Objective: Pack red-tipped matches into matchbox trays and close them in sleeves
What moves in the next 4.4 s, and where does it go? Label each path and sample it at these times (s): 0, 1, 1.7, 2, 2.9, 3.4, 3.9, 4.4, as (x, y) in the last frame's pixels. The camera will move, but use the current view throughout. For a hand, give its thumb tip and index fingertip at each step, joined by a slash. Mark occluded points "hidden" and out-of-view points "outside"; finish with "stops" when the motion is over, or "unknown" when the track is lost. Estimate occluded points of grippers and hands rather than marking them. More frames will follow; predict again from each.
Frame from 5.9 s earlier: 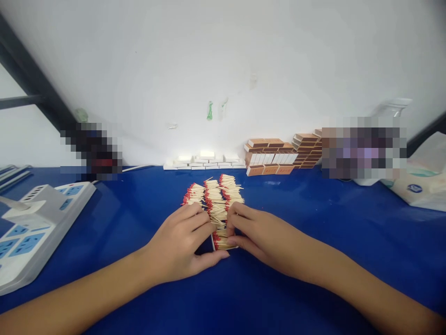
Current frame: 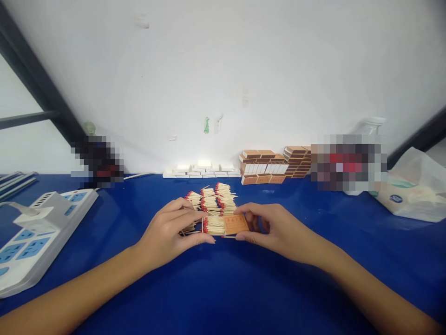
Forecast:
orange-brown matchbox sleeve: (236, 224) (214, 234) (152, 187) hidden hidden (152, 188) stops
white matchbox tray: (204, 162) (204, 162) (204, 162) (204, 162) (201, 159) (220, 256) (222, 265) (226, 265)
left hand: (212, 241)/(208, 215) (216, 250)/(216, 220) (164, 182)/(156, 172) (195, 168)/(195, 163) (198, 165)/(196, 167) (217, 263)/(217, 261) (218, 273)/(227, 250) (217, 271)/(221, 252)
right hand: (236, 237)/(235, 222) (225, 251)/(211, 218) (234, 229)/(227, 215) (236, 223)/(230, 213) (240, 220)/(236, 224) (236, 241)/(238, 232) (232, 234)/(233, 229) (230, 231)/(237, 233)

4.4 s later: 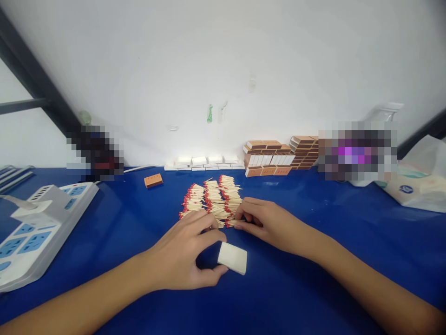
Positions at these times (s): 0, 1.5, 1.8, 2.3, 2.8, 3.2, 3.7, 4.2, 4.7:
white matchbox tray: (233, 258) (230, 237) (228, 236) (228, 238) (229, 240) stops
small bunch of red-tipped matches: (231, 223) (236, 220) (229, 234) (228, 239) (229, 240) (229, 245) stops
left hand: (223, 264)/(228, 245) (223, 248)/(223, 231) (224, 246)/(221, 231) (225, 248)/(223, 232) (226, 250)/(223, 232) (226, 252)/(223, 235) stops
right hand: (236, 224)/(242, 226) (242, 219)/(247, 222) (233, 232)/(236, 236) (239, 236)/(240, 235) (237, 234)/(239, 240) (233, 239)/(236, 246) (236, 221)/(237, 222) (238, 215)/(241, 216) (240, 214)/(241, 215)

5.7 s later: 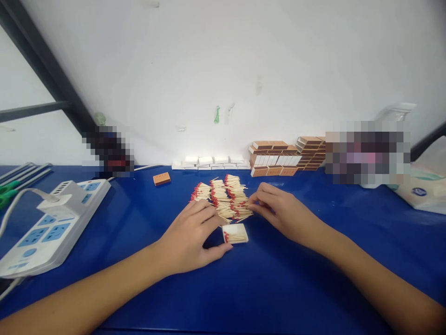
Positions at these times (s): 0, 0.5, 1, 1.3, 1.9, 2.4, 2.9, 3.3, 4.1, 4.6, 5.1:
small bunch of red-tipped matches: (241, 207) (235, 226) (235, 229) (235, 231) hidden hidden hidden hidden hidden hidden hidden
left hand: (231, 244)/(230, 225) (231, 238)/(226, 223) (231, 241)/(228, 225) (230, 242)/(228, 226) (231, 245)/(232, 234) (231, 243)/(234, 231) (233, 245)/(233, 233) (232, 245)/(232, 231) (231, 244)/(235, 232) stops
right hand: (252, 204)/(250, 209) (237, 226)/(241, 232) (240, 228)/(242, 233) (241, 227)/(239, 231) (239, 231)/(240, 235) (235, 234)/(241, 238) (237, 232)/(242, 240) (238, 232)/(236, 235) (240, 228)/(236, 228) (238, 229)/(236, 231) (240, 228)/(244, 230)

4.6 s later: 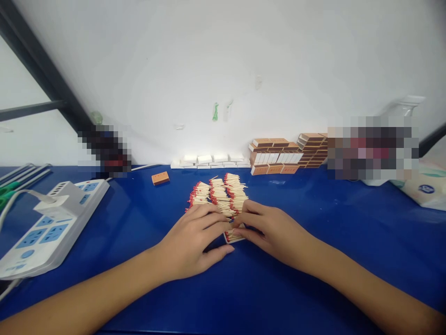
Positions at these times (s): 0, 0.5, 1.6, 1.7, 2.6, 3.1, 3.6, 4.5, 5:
right hand: (237, 229)/(236, 232) (240, 228)/(243, 230) (245, 230)/(243, 237) (244, 231)/(243, 236) (240, 233)/(241, 238) (258, 209)/(255, 209) (247, 218)/(247, 221) (247, 217)/(252, 221) (247, 218)/(252, 223)

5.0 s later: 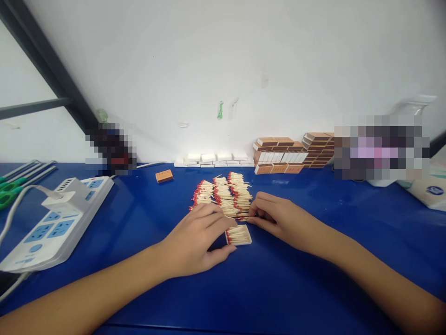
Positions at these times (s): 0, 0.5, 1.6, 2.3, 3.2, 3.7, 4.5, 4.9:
white matchbox tray: (238, 235) (239, 235) (236, 228) (235, 223) (234, 224) (237, 232) stops
small bunch of red-tipped matches: (245, 218) (246, 219) (246, 210) (246, 209) (245, 214) (241, 222) (238, 233) (238, 234)
left hand: (235, 247)/(238, 229) (234, 246)/(237, 229) (232, 238)/(236, 219) (231, 234)/(234, 212) (230, 233)/(233, 214) (232, 242)/(237, 218) (234, 245)/(238, 221) (235, 246)/(239, 221)
right hand: (251, 217)/(255, 221) (250, 218)/(256, 223) (256, 208)/(259, 212) (257, 208)/(258, 212) (254, 213)/(258, 218) (249, 219)/(258, 227) (243, 234)/(246, 238) (244, 231)/(246, 237)

